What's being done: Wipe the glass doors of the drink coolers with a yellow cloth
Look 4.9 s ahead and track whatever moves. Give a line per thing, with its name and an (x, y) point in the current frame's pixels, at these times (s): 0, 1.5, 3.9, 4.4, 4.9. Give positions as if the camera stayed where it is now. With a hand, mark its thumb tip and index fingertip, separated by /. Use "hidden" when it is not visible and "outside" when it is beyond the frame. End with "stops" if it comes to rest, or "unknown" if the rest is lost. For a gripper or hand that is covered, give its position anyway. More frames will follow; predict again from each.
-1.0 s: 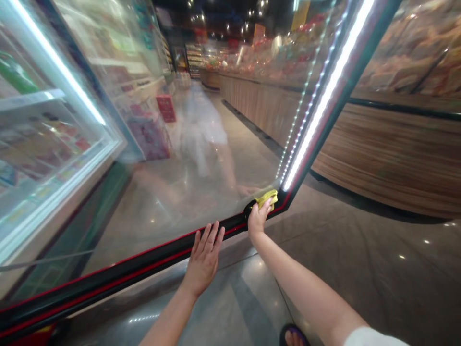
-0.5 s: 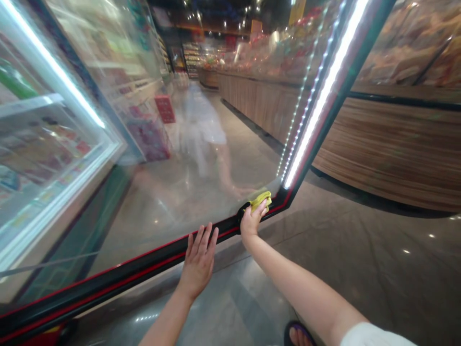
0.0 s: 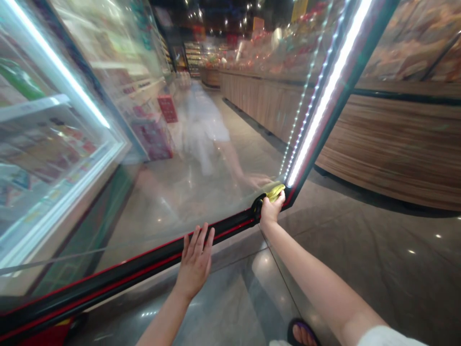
yellow cloth with black trim: hidden (233, 228) (321, 171) (430, 256) hidden
red-framed glass door of the soda cooler: (210, 108) (205, 115) (214, 107) hidden hidden
left hand: (208, 251)/(213, 231) (208, 257)/(218, 236) (265, 256)/(275, 233) outside/(409, 330) unknown

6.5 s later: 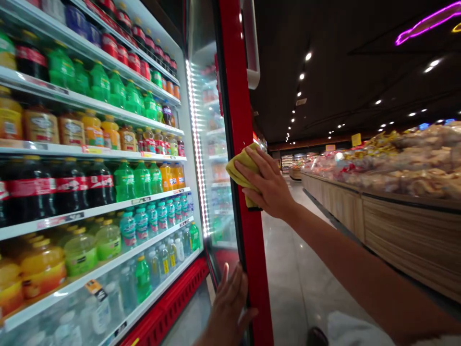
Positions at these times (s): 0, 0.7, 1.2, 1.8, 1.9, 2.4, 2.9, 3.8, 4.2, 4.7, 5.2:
yellow cloth with black trim: (245, 170) (306, 293) (314, 312) (276, 328) (260, 316) (121, 204) (6, 133) (30, 245) (61, 278) (67, 324) outside
red-framed glass door of the soda cooler: (220, 125) (240, 162) (242, 167) (224, 149) (218, 148) (175, 150) (162, 159) (142, 172) (124, 243) stops
left hand: (249, 305)/(244, 277) (297, 277)/(291, 241) (300, 269)/(295, 239) (253, 293)/(253, 263) (230, 292)/(231, 262) outside/(78, 325) unknown
right hand: (241, 188)/(232, 163) (311, 317)/(303, 322) (318, 305)/(306, 302) outside (271, 341)/outside (115, 238)/(66, 252) (14, 169)/outside (22, 271)/outside (40, 313)/outside outside outside

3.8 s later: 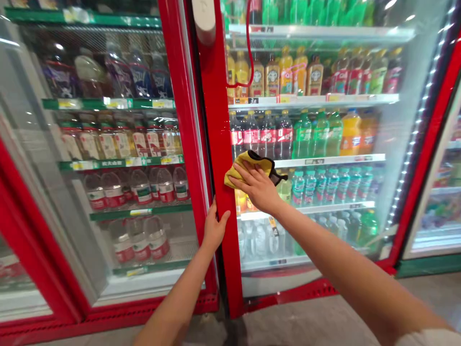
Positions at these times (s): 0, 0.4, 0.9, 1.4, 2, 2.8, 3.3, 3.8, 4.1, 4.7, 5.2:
yellow cloth with black trim: (249, 170) (261, 200) (262, 226) (274, 255) (252, 281) (248, 286) (260, 280) (266, 270) (273, 275) (304, 268) (309, 269)
red-framed glass door of the soda cooler: (317, 111) (289, 184) stops
left hand: (228, 211)/(217, 194) (226, 218)/(222, 201) (230, 232)/(232, 215) (228, 273)/(241, 263) (226, 276)/(241, 269) (229, 276)/(241, 270) (227, 279)/(240, 271) (232, 287)/(245, 281) (238, 289)/(250, 286) (257, 283)/(267, 281) (261, 283)/(272, 282)
right hand: (246, 187)/(228, 180) (253, 217)/(239, 211) (259, 241)/(247, 233) (265, 267)/(258, 263) (249, 292)/(241, 289) (242, 294)/(232, 289) (258, 289)/(248, 285) (264, 284)/(254, 277) (274, 287)/(263, 278) (294, 272)/(306, 265) (303, 269)/(316, 267)

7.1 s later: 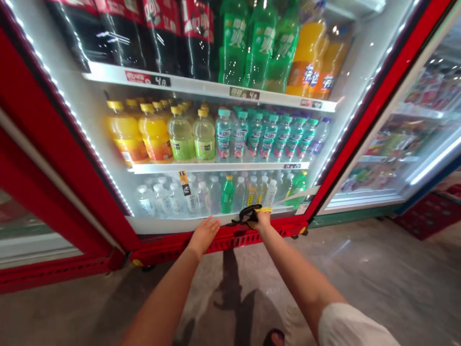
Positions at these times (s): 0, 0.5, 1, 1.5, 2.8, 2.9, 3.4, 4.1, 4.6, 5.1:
yellow cloth with black trim: hidden (277, 211) (262, 217) (267, 216) (294, 212) (293, 212) (304, 208) (310, 206) (309, 205) (304, 205)
left hand: (213, 235)/(226, 229) (239, 238)/(247, 232) (234, 239)/(244, 231) (227, 242)/(240, 233) (261, 226)/(271, 220) (262, 226)/(272, 220) (267, 226)/(277, 218) (269, 225)/(278, 216) stops

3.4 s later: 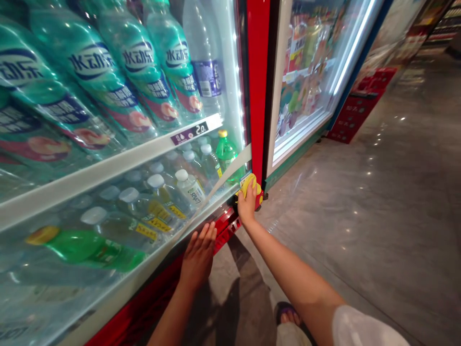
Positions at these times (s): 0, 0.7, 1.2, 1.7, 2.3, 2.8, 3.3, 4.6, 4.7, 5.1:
yellow cloth with black trim: (249, 186) (255, 179) (253, 182) (246, 188) (240, 177) (227, 192) (217, 200) (179, 242) (187, 242) (158, 251)
left hand: (209, 250)/(218, 229) (212, 247)/(219, 226) (213, 245)/(219, 224) (211, 247)/(216, 225) (203, 252)/(210, 230) (190, 259)/(198, 236) (156, 288)/(165, 262) (119, 332)/(135, 300) (117, 335)/(132, 302) outside/(116, 317)
right hand: (241, 195)/(250, 181) (247, 188)/(257, 174) (243, 190)/(252, 172) (238, 198)/(240, 178) (229, 197)/(229, 177) (220, 211)/(213, 195) (214, 219)/(199, 207) (184, 259)/(150, 264) (192, 255)/(161, 260) (162, 274)/(123, 281)

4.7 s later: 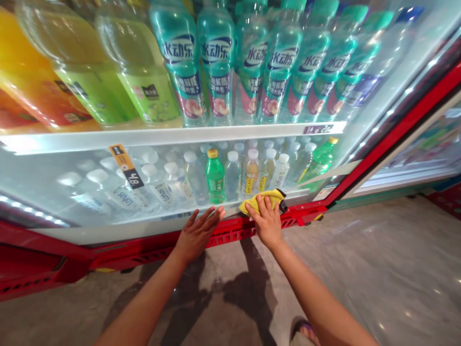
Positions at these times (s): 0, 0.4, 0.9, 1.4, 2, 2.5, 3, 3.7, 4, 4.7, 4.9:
yellow cloth with black trim: (264, 202) (249, 195) (241, 198) (239, 195) (217, 204) (213, 217) (205, 218) (188, 226) (165, 219) (158, 214) (171, 224)
left hand: (207, 229)/(224, 216) (200, 232)/(215, 217) (195, 235)/(212, 220) (183, 239)/(202, 223) (166, 247)/(182, 229) (156, 253)/(168, 234) (150, 258)/(159, 237) (133, 262)/(132, 238) (131, 262)/(131, 237) (118, 265)/(110, 239) (111, 264)/(97, 242)
right hand: (260, 214)/(246, 202) (241, 212)/(228, 199) (234, 214)/(220, 203) (229, 211)/(214, 201) (210, 220)/(193, 212) (206, 236)/(193, 233) (199, 235)/(183, 232) (184, 243)/(169, 241) (161, 237)/(137, 236) (157, 235)/(126, 235) (166, 240)/(140, 238)

